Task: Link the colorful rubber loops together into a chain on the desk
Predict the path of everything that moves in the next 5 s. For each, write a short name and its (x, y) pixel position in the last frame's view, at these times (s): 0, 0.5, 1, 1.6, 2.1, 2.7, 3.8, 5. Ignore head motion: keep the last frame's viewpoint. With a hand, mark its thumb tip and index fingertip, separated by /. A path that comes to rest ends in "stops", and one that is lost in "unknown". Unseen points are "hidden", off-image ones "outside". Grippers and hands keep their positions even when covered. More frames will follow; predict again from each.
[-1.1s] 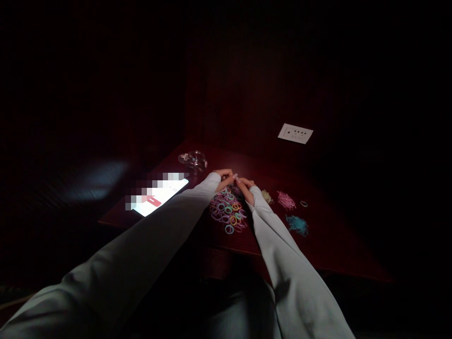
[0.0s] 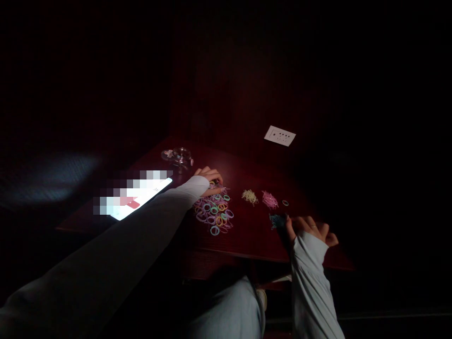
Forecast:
left hand: (221, 189)/(219, 185) (218, 190)/(219, 187) (216, 188)/(217, 186) (217, 187)/(217, 186) (216, 186)/(216, 186) (214, 184)/(218, 185) (213, 175)/(216, 176) (224, 184)/(221, 189)
right hand: (288, 215)/(290, 222) (243, 191)/(244, 197) (219, 194)/(220, 193) (220, 189)/(221, 193) (219, 190)/(220, 194) (249, 185)/(249, 190) (220, 189)/(221, 191) (223, 185)/(224, 189)

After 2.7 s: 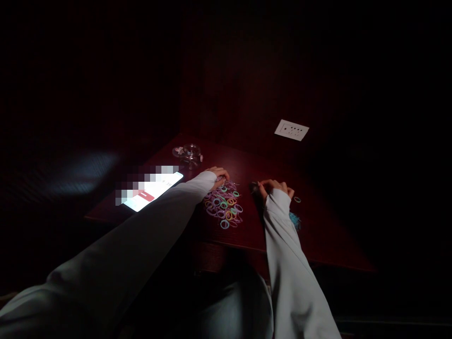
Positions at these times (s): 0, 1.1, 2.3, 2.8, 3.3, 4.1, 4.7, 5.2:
left hand: (223, 180)/(227, 181) (222, 171)/(225, 172) (233, 180)/(230, 184) (231, 181)/(227, 185) (231, 176)/(227, 183) (228, 176)/(224, 181) (224, 170)/(222, 173) (222, 174)/(224, 175)
right hand: (258, 180)/(259, 186) (229, 185)/(230, 187) (232, 181)/(233, 185) (234, 181)/(234, 185) (245, 185)/(244, 190) (294, 205)/(287, 206) (291, 204)/(287, 207) (233, 179)/(230, 178)

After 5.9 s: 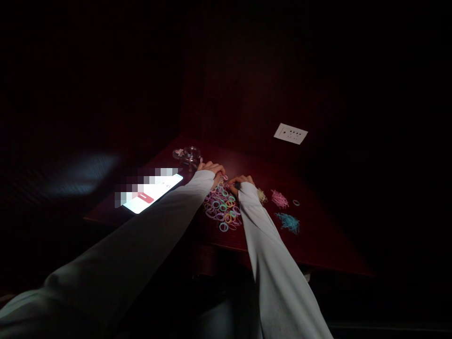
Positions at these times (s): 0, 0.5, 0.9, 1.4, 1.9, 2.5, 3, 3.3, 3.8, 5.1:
pile of multicolored rubber loops: (222, 204) (222, 204) (222, 204) (222, 204) (222, 204) (222, 204) (218, 202) (214, 196) (218, 191) (210, 190)
left hand: (218, 174)/(223, 176) (221, 174)/(223, 176) (227, 175)/(225, 181) (227, 175)/(227, 180) (208, 152)/(216, 161) (210, 154)/(217, 163) (219, 162)/(222, 173) (218, 157)/(223, 170) (212, 153)/(218, 164) (206, 152)/(209, 158)
right hand: (228, 184)/(227, 185) (230, 180)/(230, 181) (231, 176)/(230, 178) (232, 178)/(231, 181) (260, 185)/(260, 189) (247, 189)/(245, 188) (216, 228)/(216, 190) (209, 210)/(211, 184) (232, 183)/(230, 181) (209, 193)/(206, 185)

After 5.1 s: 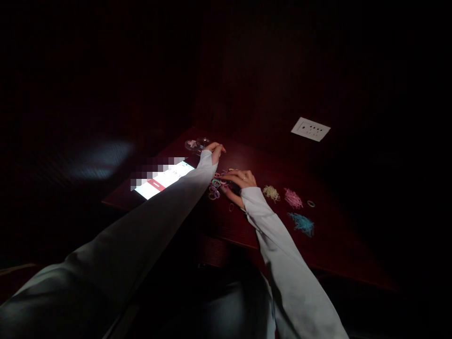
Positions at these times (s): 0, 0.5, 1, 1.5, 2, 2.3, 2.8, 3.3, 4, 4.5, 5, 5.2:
pile of multicolored rubber loops: (222, 184) (230, 182) (233, 184) (235, 174) (233, 176) (232, 175) (232, 178) (233, 176) (236, 178) stops
left hand: (220, 144)/(223, 151) (226, 151)/(227, 157) (235, 171)/(237, 169) (234, 153)/(235, 162) (228, 141)/(233, 155) (222, 136)/(230, 154) (215, 130)/(227, 151) unknown
right hand: (221, 187)/(218, 179) (243, 172)/(242, 168) (224, 194)/(237, 171) (227, 175)/(233, 160) (255, 167)/(245, 192) (244, 177)/(231, 182) (243, 172)/(239, 171) (211, 193)/(204, 187) (250, 166)/(247, 168) (256, 178)/(253, 175) (248, 190)/(245, 186) (253, 186)/(250, 184)

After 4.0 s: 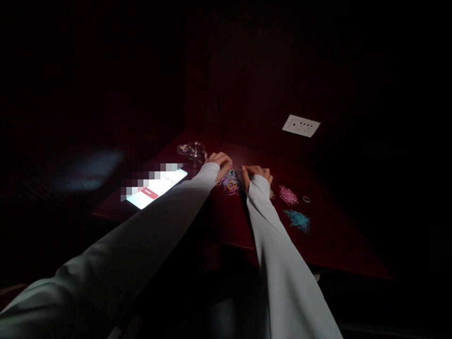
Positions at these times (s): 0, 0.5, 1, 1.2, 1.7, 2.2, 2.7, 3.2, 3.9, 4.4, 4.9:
pile of multicolored rubber loops: (230, 179) (232, 180) (231, 180) (231, 182) (229, 182) (229, 181) (231, 183) (228, 181) (222, 183) (229, 185) (226, 189)
left hand: (230, 161)/(231, 166) (229, 179)/(234, 172) (228, 178)/(237, 171) (229, 177)/(239, 178) (232, 174)/(234, 177) (228, 178)/(229, 176) (234, 183)/(239, 178) (235, 174)/(237, 170) (232, 168)/(233, 166) (235, 174)/(235, 175) (233, 184)/(234, 184)
right hand: (243, 166)/(241, 169) (250, 178)/(247, 175) (242, 190)/(240, 187) (248, 185)/(244, 184) (249, 183)/(244, 180) (236, 175)/(238, 177) (237, 179)/(236, 181) (239, 179)/(236, 176) (224, 177)/(224, 171) (245, 173)/(245, 166) (244, 179)/(237, 173)

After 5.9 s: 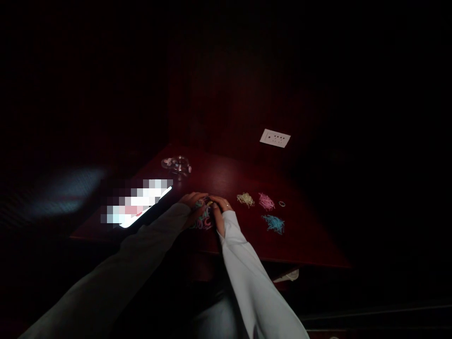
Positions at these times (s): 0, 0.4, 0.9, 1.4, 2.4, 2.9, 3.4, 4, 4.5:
left hand: (202, 204)/(208, 195) (197, 193)/(204, 190) (203, 182)/(207, 185) (197, 175)/(202, 183) (207, 182)/(207, 187) (206, 183)/(205, 188) (209, 190)/(209, 193) stops
right hand: (214, 204)/(207, 198) (223, 205)/(218, 196) (212, 206)/(209, 196) (213, 191)/(210, 191) (215, 192)/(215, 190) (216, 193)/(216, 194) (217, 196)/(217, 194) (214, 195)/(213, 197) (215, 197)/(214, 196)

